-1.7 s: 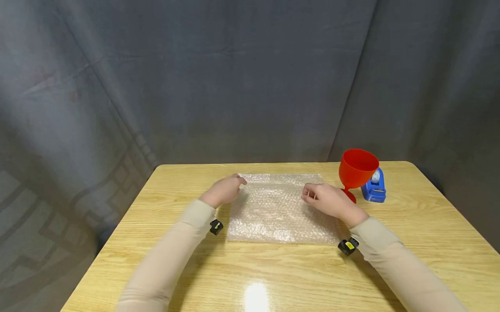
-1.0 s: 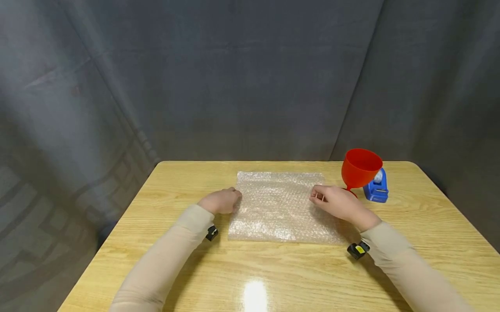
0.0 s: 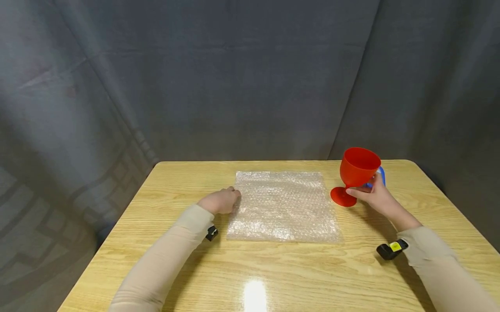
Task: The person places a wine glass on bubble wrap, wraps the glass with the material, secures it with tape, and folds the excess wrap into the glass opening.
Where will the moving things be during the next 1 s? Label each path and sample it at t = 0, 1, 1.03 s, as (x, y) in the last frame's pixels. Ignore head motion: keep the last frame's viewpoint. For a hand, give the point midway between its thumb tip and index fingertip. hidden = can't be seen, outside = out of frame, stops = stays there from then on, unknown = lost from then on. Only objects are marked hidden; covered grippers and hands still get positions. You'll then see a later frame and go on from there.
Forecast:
red plastic wine glass: (355, 174) (363, 166) (365, 164)
right hand: (359, 178) (369, 165) (369, 165)

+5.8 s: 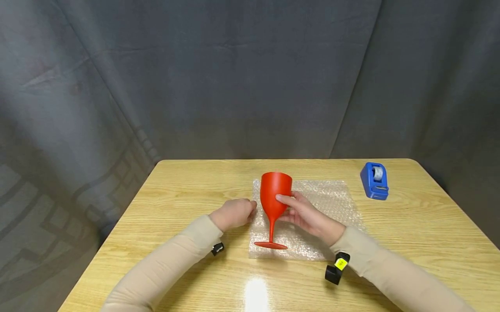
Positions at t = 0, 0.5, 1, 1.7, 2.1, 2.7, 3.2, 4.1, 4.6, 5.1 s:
left hand: (252, 218) (252, 218) (252, 219) (256, 203) (257, 200) (266, 202) (267, 203) (275, 203) stops

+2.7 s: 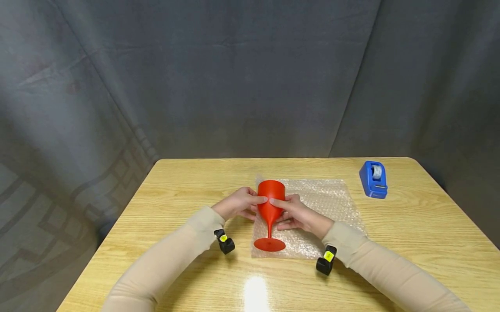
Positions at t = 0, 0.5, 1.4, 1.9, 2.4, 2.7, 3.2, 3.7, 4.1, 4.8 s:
red plastic wine glass: (270, 208) (271, 208) (276, 208) (277, 208) (276, 207) (277, 207) (278, 207) stops
left hand: (265, 201) (266, 202) (274, 201) (275, 200) (275, 200) (267, 195) (266, 199) (268, 201) stops
right hand: (281, 202) (282, 197) (288, 200) (287, 201) (288, 199) (288, 200) (288, 200) (289, 200) (290, 200) (295, 197)

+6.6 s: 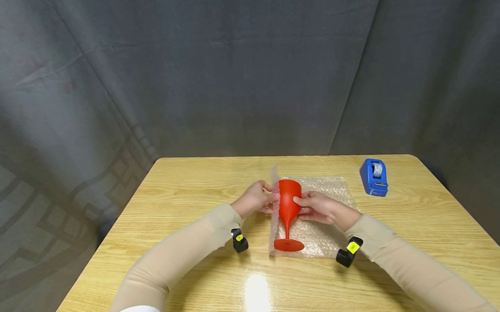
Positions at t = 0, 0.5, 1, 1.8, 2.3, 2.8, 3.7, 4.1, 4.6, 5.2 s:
red plastic wine glass: (288, 207) (289, 207) (287, 207) (281, 208) (283, 208) (284, 208) (285, 208) (285, 208) (282, 209) (278, 209)
clear bubble wrap sheet: (306, 214) (306, 214) (305, 214) (298, 215) (298, 215) (298, 215) (298, 215) (298, 214) (296, 214) (290, 213)
right hand: (298, 201) (300, 201) (297, 201) (293, 201) (296, 198) (294, 199) (295, 199) (295, 199) (293, 200) (288, 201)

